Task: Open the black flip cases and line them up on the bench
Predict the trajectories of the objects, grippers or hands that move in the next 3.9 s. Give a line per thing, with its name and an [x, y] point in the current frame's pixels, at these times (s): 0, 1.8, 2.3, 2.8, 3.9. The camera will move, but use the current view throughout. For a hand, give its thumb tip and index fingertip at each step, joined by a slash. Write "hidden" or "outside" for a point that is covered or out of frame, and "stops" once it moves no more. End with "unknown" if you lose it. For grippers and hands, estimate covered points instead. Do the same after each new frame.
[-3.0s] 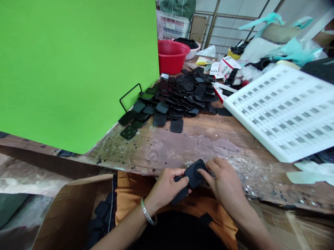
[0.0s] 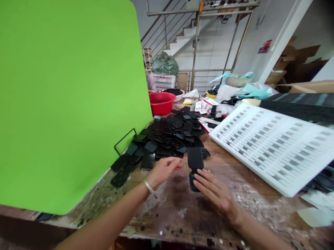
black flip case: [196, 169] [26, 212] [16, 214] hidden hidden
black flip case: [204, 153] hidden hidden [208, 148] [179, 192]
left hand: [180, 158]/[183, 161] [21, 212]/[20, 211] [15, 204]/[9, 201] [121, 216]/[119, 208] unknown

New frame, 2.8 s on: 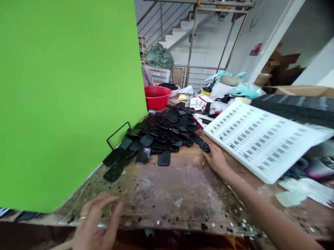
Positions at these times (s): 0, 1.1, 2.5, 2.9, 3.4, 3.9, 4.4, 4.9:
black flip case: [201, 143] [176, 184] [148, 183] [148, 185] [146, 186] [144, 187] [142, 191] [142, 191]
black flip case: hidden hidden [189, 166] [191, 179] [161, 203] [160, 191] [163, 185] [163, 185]
black flip case: hidden hidden [172, 172] [172, 172] [172, 172] [172, 172] [181, 170] [184, 169]
right hand: [205, 152]/[207, 145] [185, 199]/[185, 184] [199, 174]/[198, 175] [201, 187]/[199, 184] [168, 230]/[159, 220] [163, 203]/[162, 198] [183, 185]/[180, 165] [202, 175]/[196, 168]

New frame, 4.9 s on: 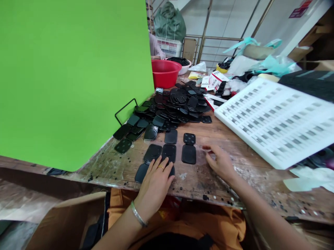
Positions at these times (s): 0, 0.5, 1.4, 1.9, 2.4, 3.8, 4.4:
black flip case: [189, 148] [190, 146] [186, 168] stops
black flip case: [171, 136] [171, 136] [171, 136] [171, 136] [183, 133] [204, 171] [202, 171]
left hand: [171, 176]/[173, 164] [171, 175]/[173, 164] [172, 176]/[173, 165] [183, 178]/[183, 164] [187, 185]/[188, 171] [186, 183]/[189, 169] [181, 181]/[187, 167]
right hand: [207, 155]/[202, 148] [184, 146]/[193, 138] [196, 169]/[186, 166] [183, 147]/[177, 146] [181, 139]/[183, 134] [201, 188]/[198, 160] [198, 173]/[198, 154]

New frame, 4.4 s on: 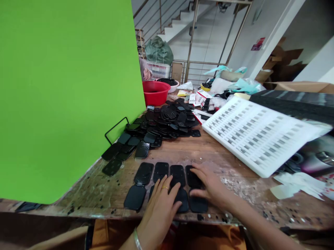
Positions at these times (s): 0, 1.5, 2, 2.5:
black flip case: [195, 133] [209, 163] [221, 170] [215, 189]
right hand: [192, 190]/[191, 169] [213, 167]/[211, 166] [226, 172]/[221, 167] [217, 200]/[211, 182]

